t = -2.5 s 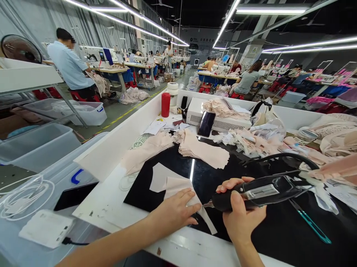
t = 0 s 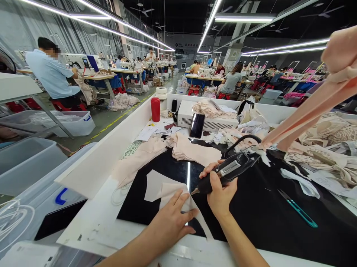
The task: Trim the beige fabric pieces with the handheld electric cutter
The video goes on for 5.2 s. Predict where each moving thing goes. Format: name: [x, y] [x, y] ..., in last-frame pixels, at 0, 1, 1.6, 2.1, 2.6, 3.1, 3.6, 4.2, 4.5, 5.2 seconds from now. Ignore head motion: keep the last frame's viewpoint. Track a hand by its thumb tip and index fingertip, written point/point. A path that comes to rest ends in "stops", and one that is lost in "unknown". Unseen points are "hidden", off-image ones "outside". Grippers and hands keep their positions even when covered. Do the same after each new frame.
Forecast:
black handheld electric cutter: [228, 171] [246, 177] [248, 196] [243, 197] [241, 195] [240, 196] [238, 196] [234, 187] [226, 183] [220, 177]
beige fabric piece: [172, 192] [177, 193] [177, 205] [172, 205] stops
left hand: [193, 234]/[197, 211] [166, 205]/[174, 203] [171, 214]/[179, 219] [181, 221]/[188, 225] [190, 219]/[193, 218] [187, 224]/[190, 214] [186, 224]/[189, 213] [184, 224]/[187, 213] stops
right hand: [210, 171]/[218, 165] [223, 176]/[232, 169] [224, 196]/[230, 185] [219, 196]/[225, 185] [218, 196]/[224, 184] [216, 196]/[223, 184] [215, 196]/[222, 184] [212, 187]/[221, 177] [206, 183]/[215, 173] [202, 178]/[210, 170]

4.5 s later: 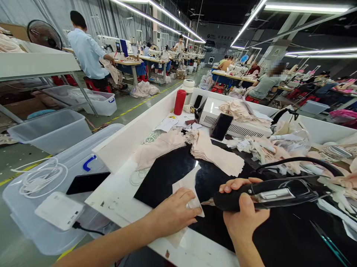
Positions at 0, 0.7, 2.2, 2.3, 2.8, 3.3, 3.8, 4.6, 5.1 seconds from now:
black handheld electric cutter: [267, 196] [257, 187] [269, 204] [269, 203] [257, 193] [248, 188] [259, 197] stops
beige fabric piece: [185, 198] [185, 199] [187, 225] stops
left hand: [196, 221]/[200, 211] [196, 220]/[200, 210] [191, 213]/[196, 210] [191, 213]/[196, 209] [188, 211]/[194, 210] [190, 213]/[196, 211] [189, 200]/[192, 200] [186, 216]/[191, 204] [186, 217]/[190, 205]
right hand: [240, 189]/[249, 181] [234, 182]/[244, 176] [241, 197]/[246, 188] [240, 197]/[246, 189] [233, 189]/[240, 181] [226, 182]/[234, 177] [233, 191]/[240, 184] stops

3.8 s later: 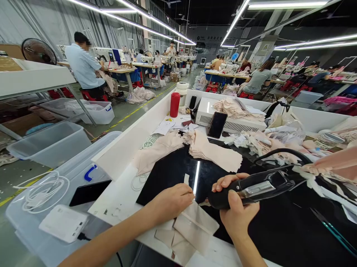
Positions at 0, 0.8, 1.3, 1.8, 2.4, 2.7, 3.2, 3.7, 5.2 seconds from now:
black handheld electric cutter: [252, 190] [254, 192] [252, 191] [252, 191] [247, 187] [244, 186] [234, 181] [237, 183] [231, 177]
left hand: [190, 200]/[193, 200] [189, 216]/[192, 204] [189, 218]/[192, 205] [188, 217]/[193, 204] [188, 216]/[192, 204] [189, 217]/[193, 204] [189, 218]/[193, 204] [187, 200]/[189, 196] [183, 209]/[188, 198]
right hand: [228, 187]/[235, 179] [228, 188]/[235, 179] [228, 189]/[235, 180] [227, 189]/[235, 179] [226, 184]/[233, 176] [222, 183]/[230, 176] [215, 177]/[224, 172] [215, 179]/[225, 173] [212, 174]/[223, 169]

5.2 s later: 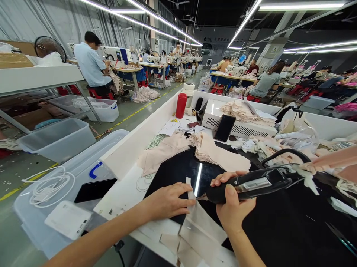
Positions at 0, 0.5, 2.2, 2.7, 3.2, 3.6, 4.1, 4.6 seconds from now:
black handheld electric cutter: [248, 186] [240, 179] [336, 207] [336, 207] [336, 207] [336, 207] hidden hidden
beige fabric piece: [197, 234] [195, 230] [210, 254] hidden [203, 239] [197, 221] [193, 217] [202, 209]
left hand: [189, 214]/[195, 203] [189, 214]/[194, 204] [190, 188]/[188, 192] [232, 210]/[227, 214] [167, 173]/[168, 181] [177, 214]/[181, 188] [167, 191]/[163, 170] [167, 184]/[165, 189]
right hand: [225, 181]/[236, 175] [220, 175]/[231, 170] [284, 224]/[290, 222] [210, 229]/[197, 231] [212, 206]/[216, 206] [212, 200]/[210, 195] [211, 200]/[210, 196] [213, 193]/[221, 198]

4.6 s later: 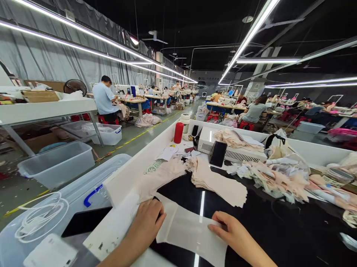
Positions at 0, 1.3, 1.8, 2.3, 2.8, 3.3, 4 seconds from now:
beige fabric piece: [190, 230] [158, 177] [144, 183] stops
beige fabric piece: hidden [174, 169] [169, 174] [179, 233] [171, 234] [180, 249] [176, 232]
left hand: [163, 212]/[161, 218] [162, 171]/[162, 173] [167, 174]/[168, 177] [182, 210]/[177, 229] [187, 228]/[184, 225] [185, 226]/[180, 226] [183, 211]/[180, 206]
right hand: [210, 224]/[218, 231] [196, 206]/[193, 206] [192, 209]/[191, 207] [194, 212]/[195, 203] [213, 223]/[214, 205] [179, 264]/[175, 257] [198, 255]/[191, 258]

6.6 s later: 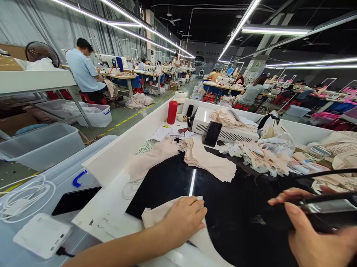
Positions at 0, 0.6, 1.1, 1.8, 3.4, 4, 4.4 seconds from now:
black handheld electric cutter: hidden [257, 181] [253, 179] [250, 180] [279, 207] [315, 243] [311, 239]
beige fabric piece: [180, 220] [179, 216] [177, 217] [177, 216] [179, 208] stops
left hand: [206, 228]/[205, 211] [211, 230]/[207, 211] [211, 228]/[207, 210] [211, 227]/[206, 210] [203, 215]/[200, 219] [216, 246]/[216, 243] [219, 254]/[222, 247]

